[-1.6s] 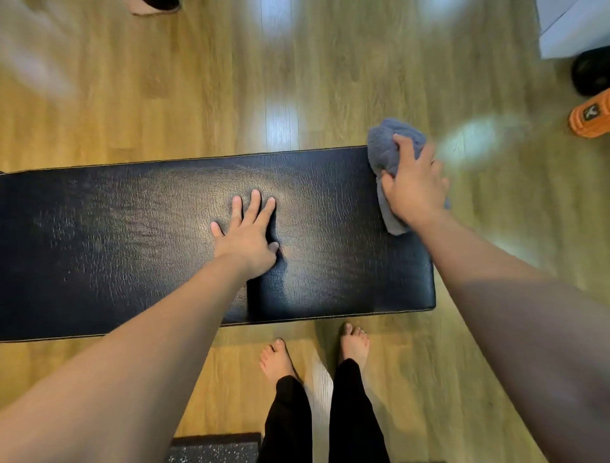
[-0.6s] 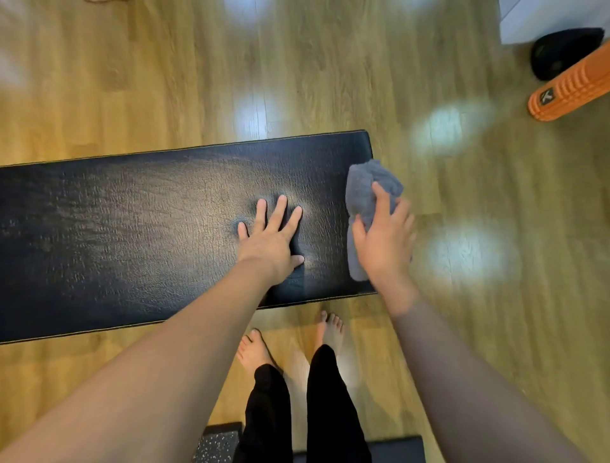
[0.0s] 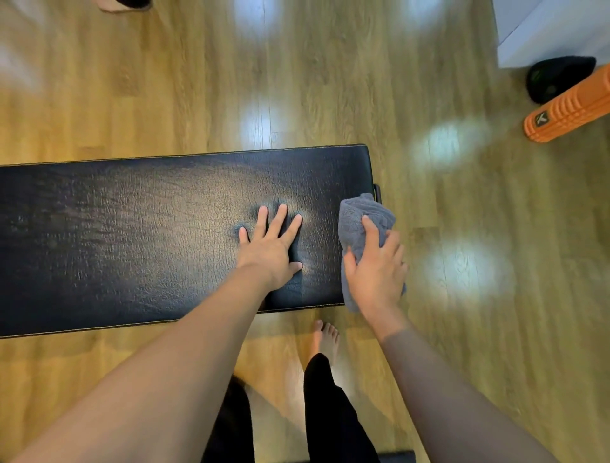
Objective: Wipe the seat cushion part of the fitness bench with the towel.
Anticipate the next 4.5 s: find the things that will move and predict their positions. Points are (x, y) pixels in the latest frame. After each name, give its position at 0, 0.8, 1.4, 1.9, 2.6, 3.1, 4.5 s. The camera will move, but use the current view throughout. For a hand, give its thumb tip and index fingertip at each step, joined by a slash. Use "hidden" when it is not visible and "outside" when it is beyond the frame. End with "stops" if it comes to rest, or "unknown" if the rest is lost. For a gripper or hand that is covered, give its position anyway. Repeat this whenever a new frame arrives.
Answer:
gray towel: (366, 243) (248, 239) (44, 242) outside (158, 212) (319, 206) (132, 175)
left hand: (301, 262)/(297, 212) (156, 258)/(145, 228) outside outside (98, 265)/(99, 230) (255, 271)/(241, 202) outside
right hand: (346, 256)/(366, 224) (230, 250)/(247, 219) (28, 260)/(27, 219) outside (146, 226)/(150, 187) (306, 214)/(321, 182) (118, 180)/(121, 144)

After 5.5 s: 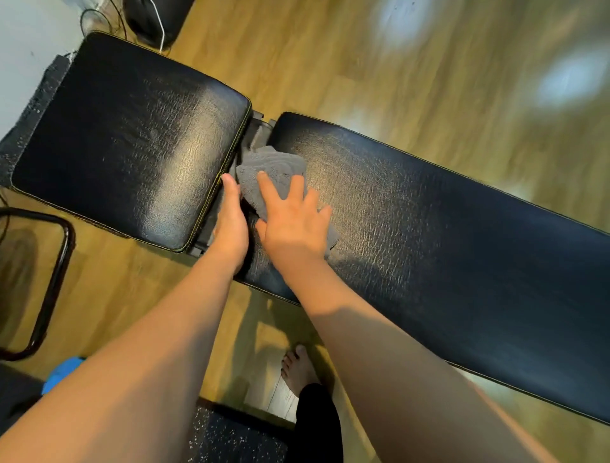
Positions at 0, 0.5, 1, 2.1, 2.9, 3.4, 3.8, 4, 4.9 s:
gray towel: (278, 191) (395, 228) (555, 259) outside (463, 251) (305, 203) (278, 243) (342, 265) outside
left hand: (225, 176)/(246, 185) (278, 200)/(243, 190) (296, 204)/(250, 202) (543, 282)/(525, 237) (308, 213)/(282, 182) (244, 174)/(248, 176) (244, 225)/(241, 207) (309, 244)/(302, 219) outside
right hand: (261, 218)/(267, 173) (376, 235)/(393, 194) (539, 260)/(568, 227) outside (438, 251)/(474, 223) (276, 226)/(294, 182) (263, 261)/(260, 230) (329, 277)/(327, 244) outside

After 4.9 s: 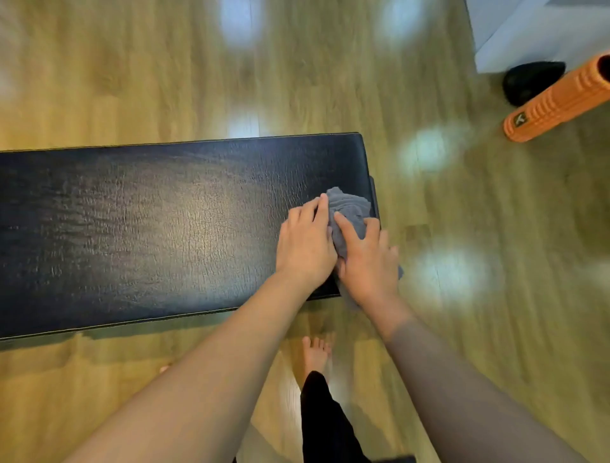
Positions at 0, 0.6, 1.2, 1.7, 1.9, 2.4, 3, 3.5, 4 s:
gray towel: (355, 237) (311, 187) (44, 205) outside outside outside outside outside outside
left hand: (328, 225)/(321, 191) (231, 224)/(221, 197) outside outside outside outside outside outside outside
right hand: (338, 256)/(341, 217) (293, 193)/(309, 159) (27, 223)/(21, 175) outside outside outside outside outside outside

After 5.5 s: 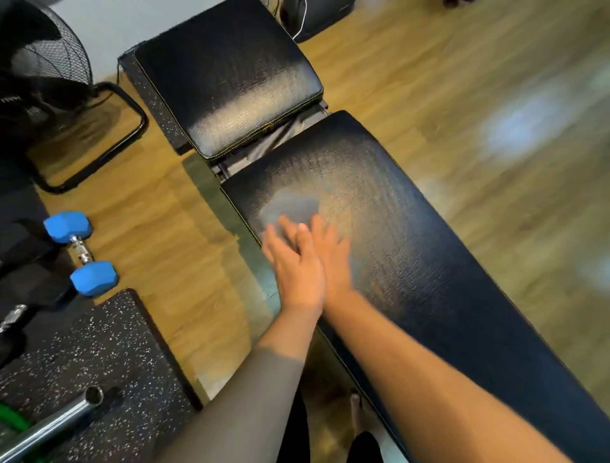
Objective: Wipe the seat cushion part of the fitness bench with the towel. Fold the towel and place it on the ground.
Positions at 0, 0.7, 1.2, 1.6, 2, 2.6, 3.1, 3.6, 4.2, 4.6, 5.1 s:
gray towel: (300, 227) (365, 309) (452, 298) (425, 383) (502, 371) outside outside outside hidden hidden hidden
left hand: (297, 227)/(268, 224) (357, 288)/(320, 285) (410, 298)/(374, 279) (378, 347)/(353, 334) (467, 393)/(437, 364) outside outside outside unknown
right hand: (291, 246)/(292, 223) (364, 338)/(357, 315) (429, 307)/(447, 268) (421, 440)/(410, 391) (476, 384)/(493, 346) outside outside outside unknown

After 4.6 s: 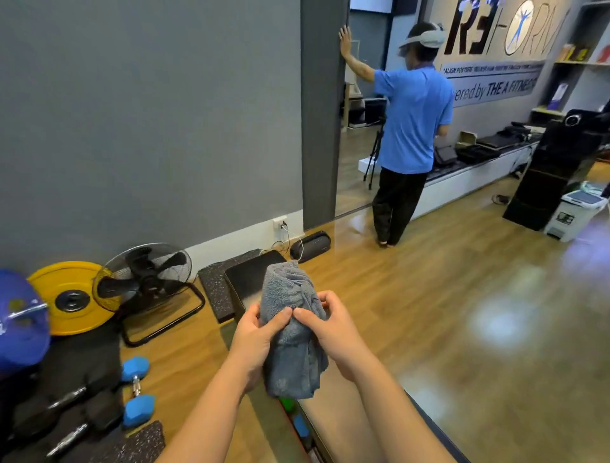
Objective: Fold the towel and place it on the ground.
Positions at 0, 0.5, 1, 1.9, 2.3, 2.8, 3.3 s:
gray towel: (291, 329) (220, 265) (190, 255) (193, 284) (201, 333) (222, 353) (227, 355)
left hand: (293, 312)/(285, 304) (214, 257)/(215, 253) (188, 245)/(191, 248) (191, 264)/(193, 272) (208, 316)/(210, 320) (228, 339)/(227, 335) (225, 349)/(227, 339)
right hand: (295, 312)/(306, 305) (231, 254)/(235, 253) (201, 245)/(203, 245) (204, 277)/(212, 281) (209, 327)/(214, 330) (229, 345)/(232, 350) (227, 352)/(234, 363)

